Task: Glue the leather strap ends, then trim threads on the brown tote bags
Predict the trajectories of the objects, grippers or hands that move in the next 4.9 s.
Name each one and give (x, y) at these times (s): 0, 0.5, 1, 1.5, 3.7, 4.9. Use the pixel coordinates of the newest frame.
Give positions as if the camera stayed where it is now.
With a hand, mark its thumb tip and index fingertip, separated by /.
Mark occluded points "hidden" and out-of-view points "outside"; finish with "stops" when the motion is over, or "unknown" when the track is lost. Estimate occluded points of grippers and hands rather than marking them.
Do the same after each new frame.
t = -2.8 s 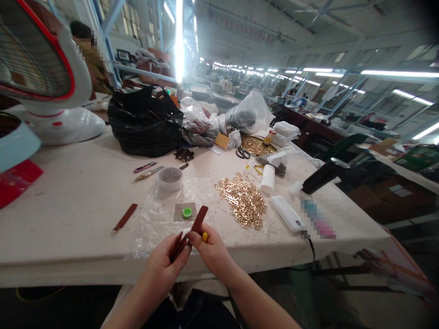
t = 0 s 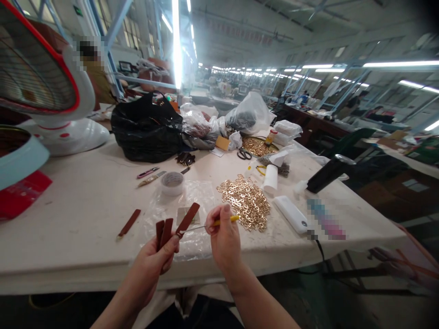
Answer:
yellow-handled awl: (221, 222) (227, 237) (206, 238) (199, 245) (199, 260) (216, 239)
bunch of brown leather straps: (164, 232) (163, 231) (167, 236) (169, 241) (136, 243) hidden
brown leather strap: (188, 219) (187, 225) (192, 228) (195, 231) (133, 215) (119, 225)
left hand: (181, 236)/(176, 239) (178, 238)/(173, 239) (186, 241)/(180, 238) (180, 243)/(181, 235) (143, 218)/(148, 229) unknown
right hand: (225, 206)/(213, 221) (222, 223)/(213, 226) (190, 234)/(188, 243) (180, 248)/(175, 249) (179, 256)/(179, 260) (212, 231)/(211, 229)

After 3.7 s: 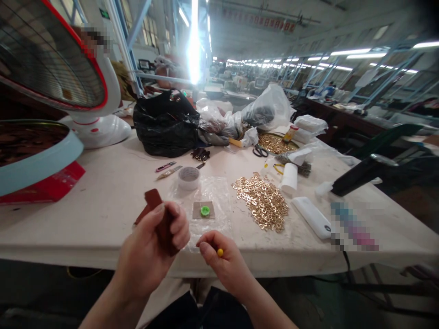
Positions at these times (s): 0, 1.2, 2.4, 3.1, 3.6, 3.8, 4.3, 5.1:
yellow-handled awl: (219, 252) (233, 234) (241, 206) (227, 240) (221, 242) (219, 244) (220, 244) (227, 239)
bunch of brown leather straps: (163, 230) hidden (176, 224) (188, 222) (185, 224) (183, 224) (188, 231) (201, 246)
brown leather strap: (155, 205) (143, 213) stops
brown leather strap: hidden hidden (168, 232) (182, 231) (185, 230) (181, 228) (188, 219) (214, 230)
right hand: (199, 246)/(199, 251) (228, 226)/(227, 224) (231, 207)/(233, 207) (209, 236)/(212, 242) unknown

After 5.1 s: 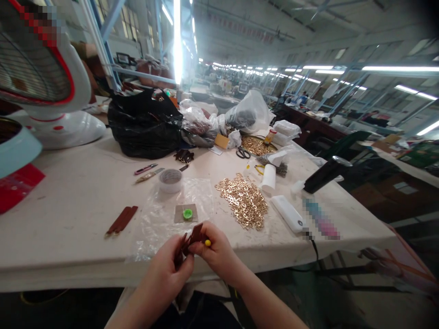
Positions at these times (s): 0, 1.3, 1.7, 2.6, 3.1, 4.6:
yellow-handled awl: (207, 243) (214, 202) (202, 205) (216, 217) (206, 233) (189, 244)
bunch of brown leather straps: (180, 253) (157, 227) (152, 228) (162, 231) (169, 234) (92, 231)
brown leather strap: (194, 235) (174, 217) (170, 218) (185, 215) (194, 223) (121, 219)
left hand: (195, 252)/(194, 248) (173, 231)/(169, 231) (166, 230)/(163, 235) (182, 233)/(177, 234) (189, 237)/(181, 238) (105, 228)/(99, 234)
right hand: (189, 247)/(194, 243) (210, 193)/(205, 204) (195, 199)/(194, 208) (223, 200)/(210, 215) (192, 226)/(188, 234) (172, 244)/(175, 246)

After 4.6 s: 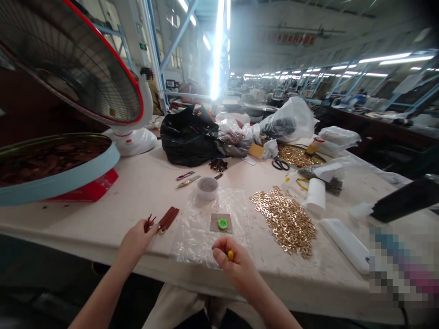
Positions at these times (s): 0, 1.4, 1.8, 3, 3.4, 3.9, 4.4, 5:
yellow-handled awl: (230, 255) (261, 209) (257, 220) (251, 247) (248, 249) (247, 250) (241, 258) (236, 262)
bunch of brown leather straps: (148, 224) (210, 243) (204, 245) (205, 245) (204, 247) (204, 249) (209, 255) (208, 252)
brown leather strap: hidden (225, 237) (216, 236) (205, 235) (202, 239) (201, 241) (206, 250) (202, 245)
left hand: (157, 223)/(152, 227) (228, 247)/(221, 250) (222, 248)/(216, 253) (230, 241)/(221, 238) (223, 243)/(215, 240) (221, 243)/(217, 241) (221, 248)/(220, 247) (222, 246)/(219, 249)
right hand: (214, 250)/(216, 254) (263, 211)/(259, 209) (261, 219)/(257, 218) (237, 239)/(236, 246) (232, 240)/(226, 255) (231, 239)/(231, 249) (230, 250)/(229, 256) (227, 251)/(224, 258)

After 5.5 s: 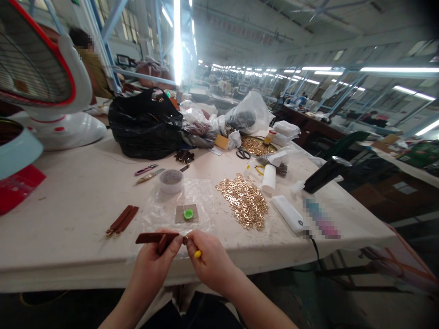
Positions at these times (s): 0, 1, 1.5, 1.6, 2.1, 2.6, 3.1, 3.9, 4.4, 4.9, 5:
yellow-handled awl: (197, 254) (198, 247) (200, 261) (200, 256) (205, 247) (205, 244) (217, 219) (214, 204) (217, 220) (227, 230) (216, 234)
bunch of brown leather straps: (163, 245) (168, 245) (167, 247) (167, 246) (178, 260) (176, 254) (162, 238) (145, 235) (156, 237) (157, 240) (159, 240)
brown leather strap: (158, 238) (162, 239) (169, 233) (173, 228) (190, 240) (196, 225) (185, 220) (168, 217) (183, 216) (183, 222) (185, 224)
left hand: (180, 237)/(178, 242) (183, 239)/(182, 242) (184, 242)/(180, 252) (186, 244)/(180, 253) (189, 251)/(190, 254) (189, 247)/(189, 250) (178, 235)/(174, 241) (166, 231)/(160, 237) (178, 233)/(174, 241) (178, 237)/(171, 246) (180, 238)/(173, 246)
right hand: (188, 243)/(187, 253) (185, 241)/(187, 250) (186, 255)/(181, 251) (186, 252)/(183, 255) (189, 246)/(193, 244) (189, 239)/(191, 243) (217, 204)/(208, 217) (209, 194)/(204, 205) (223, 202)/(211, 218) (222, 215)/(212, 222) (206, 222)/(200, 226)

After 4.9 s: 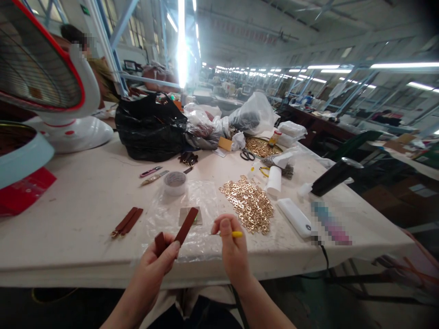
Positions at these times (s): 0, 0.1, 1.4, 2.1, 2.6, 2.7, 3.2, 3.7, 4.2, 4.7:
yellow-handled awl: (230, 234) (219, 238) (201, 249) (205, 251) (204, 248) (214, 233) (205, 209) (204, 210) (220, 225) (229, 228)
bunch of brown leather straps: (160, 243) (162, 244) (163, 252) (161, 256) (159, 249) (154, 244) (144, 239) (144, 238) (156, 242) (154, 243)
brown leather strap: (187, 226) (188, 227) (194, 233) (192, 230) (189, 231) (184, 227) (172, 218) (172, 218) (186, 221) (185, 222)
left hand: (181, 241)/(174, 250) (183, 242)/(176, 250) (185, 252)/(178, 257) (186, 254)/(182, 256) (182, 248)/(180, 249) (176, 242)/(175, 243) (167, 234)/(164, 237) (167, 235)/(165, 237) (179, 239)/(176, 241) (178, 241)/(175, 244)
right hand: (226, 218)/(216, 226) (210, 226)/(203, 229) (185, 250)/(181, 252) (185, 251)/(190, 254) (189, 241)/(189, 249) (201, 223)/(198, 235) (198, 200)/(197, 212) (198, 201)/(197, 213) (226, 206)/(214, 224) (241, 210)/(226, 227)

